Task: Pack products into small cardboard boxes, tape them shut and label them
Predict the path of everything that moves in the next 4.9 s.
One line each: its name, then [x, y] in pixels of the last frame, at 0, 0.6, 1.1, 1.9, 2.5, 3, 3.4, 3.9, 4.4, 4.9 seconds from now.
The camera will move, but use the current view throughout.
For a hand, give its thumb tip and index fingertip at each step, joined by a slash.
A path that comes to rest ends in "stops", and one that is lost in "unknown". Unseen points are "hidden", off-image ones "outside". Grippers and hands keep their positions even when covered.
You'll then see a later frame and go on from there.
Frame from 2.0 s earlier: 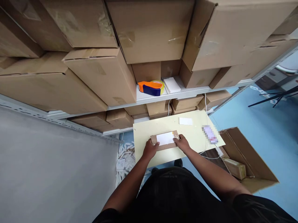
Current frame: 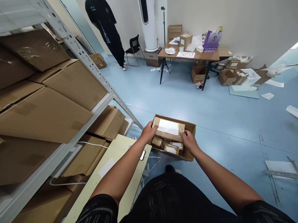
sealed small cardboard box with white label: [168, 129] [162, 142] hidden hidden hidden hidden hidden hidden hidden hidden
left hand: [157, 124]/[156, 121] [132, 148]/[133, 146] outside outside unknown
right hand: [181, 131]/[180, 132] [161, 137]/[162, 137] [118, 186]/[121, 182] outside unknown

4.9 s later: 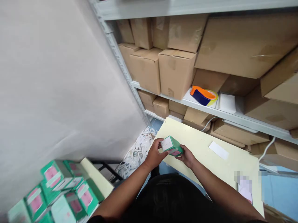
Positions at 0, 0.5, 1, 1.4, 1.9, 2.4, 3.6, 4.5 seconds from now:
green product box: [172, 146] [175, 135] [178, 136] [180, 136] [178, 135] [177, 135] [181, 135] [176, 137]
white bottle: hidden hidden hidden hidden hidden hidden [181, 136] [174, 127]
left hand: [168, 151]/[164, 141] [170, 139]/[173, 132] [174, 136]/[176, 135] [174, 138]/[178, 133] [178, 130]/[181, 123] [175, 135]/[177, 132] [180, 141]/[178, 133] [164, 117]/[166, 114]
right hand: [180, 145]/[178, 146] [177, 137]/[180, 134] [176, 143]/[183, 134] [177, 142]/[183, 134] [179, 138]/[182, 138] [176, 138]/[181, 135] [178, 142]/[183, 134] [182, 145]/[185, 137]

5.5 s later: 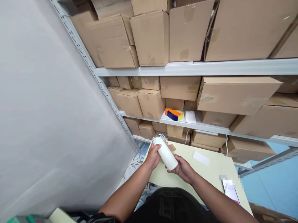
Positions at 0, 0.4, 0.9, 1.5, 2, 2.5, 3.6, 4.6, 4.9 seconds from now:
white bottle: [165, 154] [163, 151] [151, 150] [153, 149] [155, 146] [156, 152] [165, 148] hidden hidden
left hand: [162, 145]/[161, 139] [162, 145]/[160, 141] [152, 148]/[153, 142] [154, 147]/[152, 141] [152, 142]/[160, 143] [155, 144]/[163, 147] [162, 150]/[160, 151] [167, 150]/[167, 147] [168, 151]/[169, 151]
right hand: [174, 156]/[169, 156] [170, 158]/[167, 153] [151, 159]/[154, 153] [150, 160]/[157, 155] [163, 143]/[162, 144] [162, 137]/[163, 135] [165, 150]/[166, 144] [171, 153]/[172, 151] [172, 155]/[171, 151]

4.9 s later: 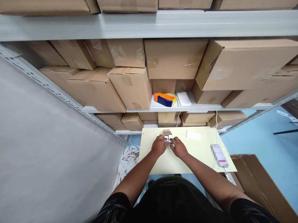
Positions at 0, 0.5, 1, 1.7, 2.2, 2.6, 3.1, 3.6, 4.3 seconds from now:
green product box: [168, 141] [167, 140] [167, 143] [169, 143] [152, 134] stops
orange and blue tape dispenser: [165, 100] [165, 100] [165, 100] [165, 100] [165, 100] [165, 101] [164, 102] [183, 153] [187, 155]
left hand: [167, 142]/[168, 141] [164, 143]/[164, 135] [165, 147]/[166, 143] [167, 150]/[168, 142] [150, 140]/[150, 131] [147, 141]/[146, 131] [141, 172]/[142, 166] [138, 177]/[142, 174] [164, 189]/[164, 182]
right hand: [171, 145]/[169, 140] [173, 145]/[169, 141] [172, 147]/[171, 146] [172, 150]/[172, 143] [154, 142]/[154, 133] [156, 129]/[156, 126] [165, 106]/[167, 103] [186, 160]/[185, 158] [189, 157]/[188, 153]

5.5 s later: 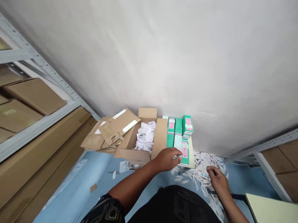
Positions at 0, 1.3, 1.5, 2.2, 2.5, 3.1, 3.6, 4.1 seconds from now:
folding cardboard box with old tape and label strips: [120, 125] [106, 117] [98, 116] [242, 161] outside outside outside outside
left hand: [181, 159]/[183, 156] [110, 129]/[112, 127] [97, 119]/[101, 117] [194, 131]/[195, 118] [266, 167]/[278, 155] outside outside unknown
right hand: [208, 168]/[207, 169] [160, 143]/[162, 145] [154, 142]/[156, 143] [253, 195]/[251, 190] outside outside outside outside

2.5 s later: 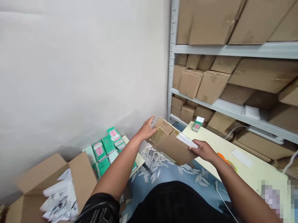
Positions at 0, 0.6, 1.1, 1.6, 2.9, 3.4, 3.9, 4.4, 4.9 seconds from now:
orange and blue tape dispenser: [226, 162] [226, 162] [226, 162] [226, 162] [226, 162] [226, 162] [223, 162] [225, 160] [212, 136]
folding cardboard box with old tape and label strips: [173, 142] [200, 132] [201, 129] [205, 132] [204, 131] [205, 133] [205, 132] [205, 133] [202, 133]
left hand: [155, 130]/[155, 118] [183, 126]/[183, 125] [189, 126]/[193, 123] unknown
right hand: [190, 148]/[191, 148] [217, 143]/[219, 143] [207, 141]/[213, 140] [219, 141]/[216, 141] [212, 142]/[218, 138] [213, 140]/[217, 140] [224, 158]/[227, 158] [225, 156]/[225, 158] [216, 125]/[217, 132]

